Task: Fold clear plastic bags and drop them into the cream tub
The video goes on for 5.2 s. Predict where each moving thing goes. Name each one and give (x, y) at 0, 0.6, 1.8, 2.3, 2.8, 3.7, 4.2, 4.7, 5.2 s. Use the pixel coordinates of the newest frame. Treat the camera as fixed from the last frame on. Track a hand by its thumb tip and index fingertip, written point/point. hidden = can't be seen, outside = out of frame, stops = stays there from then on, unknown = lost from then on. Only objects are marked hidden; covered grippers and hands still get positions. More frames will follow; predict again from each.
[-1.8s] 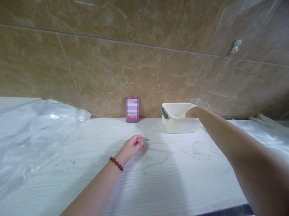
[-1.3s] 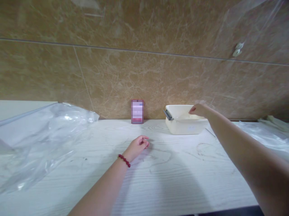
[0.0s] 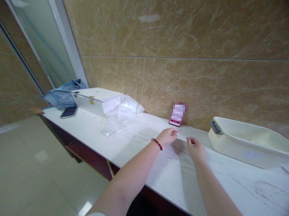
clear plastic bag: hidden (117, 125) (149, 126) (172, 145) (179, 138) (187, 142) (185, 128) (181, 149) (183, 148)
left hand: (177, 135)/(178, 133) (115, 121)/(109, 118) (151, 113)/(146, 114) (159, 134)/(157, 131) (173, 134)/(166, 123) (170, 127)/(168, 127) (169, 118)/(170, 117) (164, 150)/(165, 151) (168, 150)/(169, 151)
right hand: (188, 139)/(186, 139) (187, 138)/(186, 139) (171, 136)/(172, 129) (191, 141)/(193, 144) (200, 134)/(195, 142) (203, 120)/(199, 124) (208, 123)/(201, 126) (197, 167)/(192, 164) (198, 168)/(190, 164)

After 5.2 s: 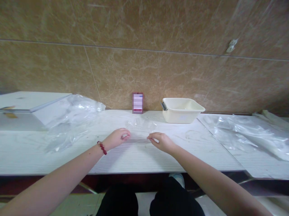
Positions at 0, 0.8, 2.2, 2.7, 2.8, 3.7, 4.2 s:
clear plastic bag: (140, 130) (141, 133) (139, 135) (136, 137) (135, 137) (135, 135) (134, 139)
left hand: (129, 137)/(132, 137) (140, 152)/(138, 139) (140, 134)/(140, 127) (124, 125)/(122, 119) (121, 126)/(118, 121) (121, 134)/(120, 129) (123, 130)/(124, 126)
right hand: (151, 140)/(147, 140) (138, 138)/(134, 132) (136, 140)/(137, 131) (133, 143)/(135, 132) (132, 144)/(135, 132) (125, 150)/(128, 148) (129, 131)/(129, 130)

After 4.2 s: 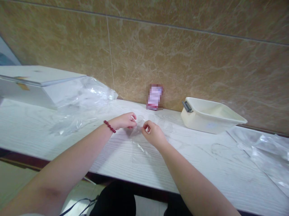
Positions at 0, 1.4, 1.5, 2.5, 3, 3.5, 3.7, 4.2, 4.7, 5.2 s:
left hand: (135, 125)/(137, 120) (143, 130)/(142, 123) (143, 132)/(142, 125) (136, 134)/(140, 130) (138, 138)/(143, 130) (139, 140)/(143, 133) (138, 142)/(142, 134) (137, 143)/(143, 132) (136, 143)/(141, 131) (134, 143)/(140, 130)
right hand: (143, 129)/(143, 128) (146, 131)/(141, 127) (146, 130)/(143, 129) (152, 136)/(147, 137) (153, 138)/(148, 138) (155, 137)/(151, 138) (155, 136)/(150, 136) (156, 132)/(153, 135) (151, 139)/(149, 135) (154, 139)/(152, 134)

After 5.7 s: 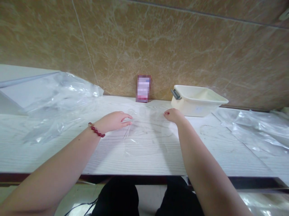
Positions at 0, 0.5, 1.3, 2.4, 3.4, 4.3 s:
clear plastic bag: (146, 131) (147, 131) (146, 131) (146, 131) (141, 129) (145, 116)
left hand: (132, 123)/(132, 119) (133, 123)/(134, 119) (134, 125)/(136, 120) (131, 122)/(134, 118) (126, 109)/(132, 112) (132, 114)/(132, 107)
right hand: (165, 114)/(165, 115) (162, 111)/(162, 111) (156, 114)/(154, 115) (160, 125)/(156, 117) (154, 142)/(155, 143) (150, 102)/(151, 102)

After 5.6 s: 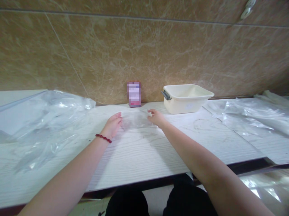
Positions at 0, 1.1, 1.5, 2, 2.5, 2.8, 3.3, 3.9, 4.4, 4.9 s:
clear plastic bag: (136, 120) (137, 118) (134, 119) (141, 118) (140, 119) (142, 118) (142, 119) (143, 119) (144, 120) (145, 115)
left hand: (123, 118)/(122, 113) (125, 112)/(126, 109) (121, 115)/(121, 111) (140, 125)/(138, 118) stops
right hand: (149, 117)/(148, 113) (150, 114)/(147, 112) (150, 115)/(146, 112) (151, 113)/(148, 109) (141, 120)/(142, 114) (151, 116)/(152, 110) (152, 128)/(148, 122) (154, 124)/(155, 125) (153, 118)/(153, 120) (155, 104)/(153, 105)

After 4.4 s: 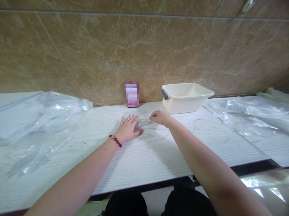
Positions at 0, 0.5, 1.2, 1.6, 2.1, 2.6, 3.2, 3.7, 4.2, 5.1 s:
clear plastic bag: (142, 121) (142, 116) (132, 124) (132, 124) (135, 125) (134, 124) (136, 124) (135, 122) (134, 123) (135, 120)
left hand: (142, 130)/(137, 116) (134, 121)/(138, 116) (127, 120)/(133, 120) (132, 120)/(136, 120) (129, 119)/(135, 117) (127, 118)/(132, 115) (127, 121)/(131, 118) (126, 121)/(130, 115) (125, 119)/(129, 116) (127, 119)/(127, 116)
right hand: (150, 119)/(151, 120) (152, 105)/(150, 105) (140, 117)/(145, 110) (132, 128)/(129, 117) (150, 110)/(148, 112) (142, 116)/(139, 119) (142, 118)/(141, 120) (143, 118)/(141, 117) (145, 117)/(144, 116) (142, 118)/(145, 116)

